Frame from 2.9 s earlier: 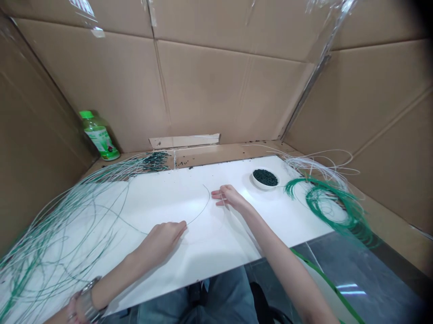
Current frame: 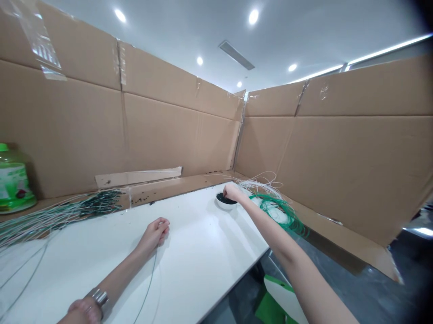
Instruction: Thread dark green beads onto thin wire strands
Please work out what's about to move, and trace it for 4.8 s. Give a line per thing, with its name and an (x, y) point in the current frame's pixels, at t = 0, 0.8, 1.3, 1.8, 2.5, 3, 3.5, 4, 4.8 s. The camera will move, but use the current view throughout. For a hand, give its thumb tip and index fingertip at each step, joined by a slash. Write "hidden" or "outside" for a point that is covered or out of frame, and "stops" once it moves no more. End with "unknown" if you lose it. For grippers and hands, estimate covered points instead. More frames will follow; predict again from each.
thin green and white wire strands: (149, 286) (152, 269) (149, 279) stops
right hand: (218, 194)/(219, 191) (196, 207)/(197, 206) (198, 208)/(198, 206) unknown

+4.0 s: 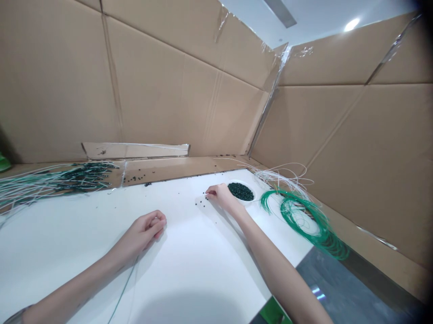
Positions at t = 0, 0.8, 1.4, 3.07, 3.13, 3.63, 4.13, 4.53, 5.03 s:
right hand: (203, 195)/(204, 192) (227, 184)/(228, 180) (231, 185)/(233, 183) unknown

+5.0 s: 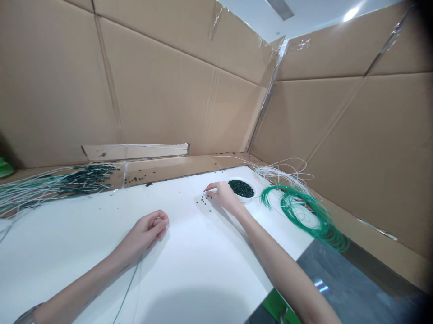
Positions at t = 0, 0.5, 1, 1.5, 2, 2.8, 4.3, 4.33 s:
thin green and white wire strands: (128, 290) (128, 290) (128, 289) (127, 292) (127, 292) (127, 292) (130, 314) (130, 314)
left hand: (171, 218)/(166, 228) (171, 218)/(166, 228) (170, 219)/(165, 228) (171, 218)/(166, 227) (170, 218)/(166, 228) (171, 218)/(166, 228) (168, 212)/(168, 219) (168, 212)/(168, 219)
right hand: (205, 192)/(206, 189) (226, 185)/(228, 181) (232, 186)/(234, 183) (206, 193)/(206, 190) (206, 194)/(207, 191) (205, 194)/(205, 191) (163, 219)/(162, 223) (163, 219)/(162, 224)

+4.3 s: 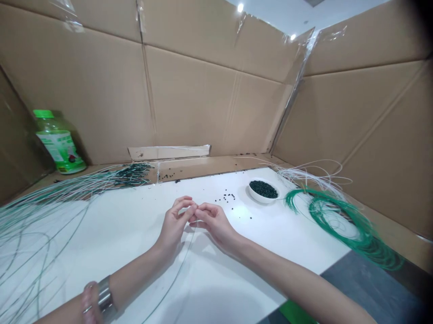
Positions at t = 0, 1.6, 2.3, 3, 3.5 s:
thin green and white wire strands: (173, 282) (198, 267) hidden hidden hidden
left hand: (198, 204)/(197, 211) (230, 172)/(231, 180) unknown
right hand: (194, 210)/(193, 214) (219, 198)/(219, 201) unknown

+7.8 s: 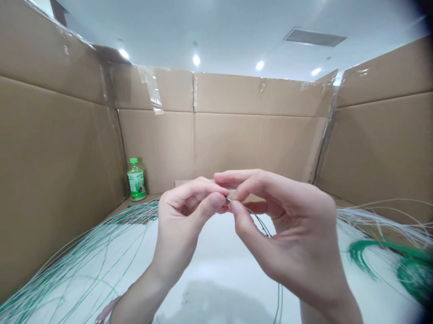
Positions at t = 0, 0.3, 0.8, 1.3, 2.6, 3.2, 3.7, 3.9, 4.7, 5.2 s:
thin green and white wire strands: (279, 299) (282, 298) (268, 291) (270, 293) (259, 282) (257, 279) (257, 281) (258, 282) (270, 282) (258, 278)
dark green bead: (227, 199) (230, 201) (227, 198) (223, 196) (215, 189) (213, 185) (213, 184) (214, 184) stops
left hand: (223, 195)/(229, 197) (228, 196)/(235, 198) (224, 196)/(229, 195) (224, 195)/(228, 194) (216, 188)/(219, 189) (216, 185)/(217, 184) (215, 184)/(216, 184) (216, 184)/(217, 184) (218, 195)/(223, 195) (218, 185)/(222, 186)
right hand: (232, 208)/(229, 211) (236, 211)/(234, 215) (230, 203)/(227, 210) (233, 203)/(229, 214) (223, 199)/(220, 202) (225, 193)/(220, 196) (222, 193)/(221, 197) (224, 193)/(222, 198) (232, 196)/(228, 204) (224, 193)/(223, 196)

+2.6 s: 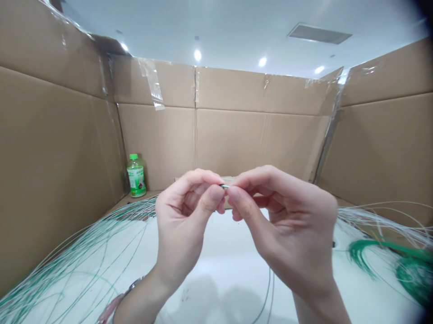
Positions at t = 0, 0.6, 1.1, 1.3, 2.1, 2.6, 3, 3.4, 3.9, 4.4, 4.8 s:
thin green and white wire strands: (271, 286) (269, 282) (268, 285) (269, 285) (281, 286) (269, 282) (271, 277) (257, 278) (243, 271) (244, 270) (248, 267)
left hand: (223, 186)/(225, 187) (222, 182)/(223, 182) (221, 182)/(223, 181) (222, 181)/(223, 181) (223, 193)/(229, 193) (225, 182)/(229, 183) (221, 183)/(224, 183) (220, 175)/(224, 182) (224, 179)/(228, 185) (224, 177)/(227, 183) (227, 183)/(230, 185)
right hand: (229, 197)/(227, 200) (231, 191)/(227, 194) (228, 191)/(227, 195) (230, 191)/(229, 196) (238, 195)/(234, 203) (231, 191)/(230, 194) (228, 190)/(230, 179) (230, 186)/(246, 157) (232, 189)/(268, 175) (232, 186)/(264, 175) (236, 183)/(260, 177)

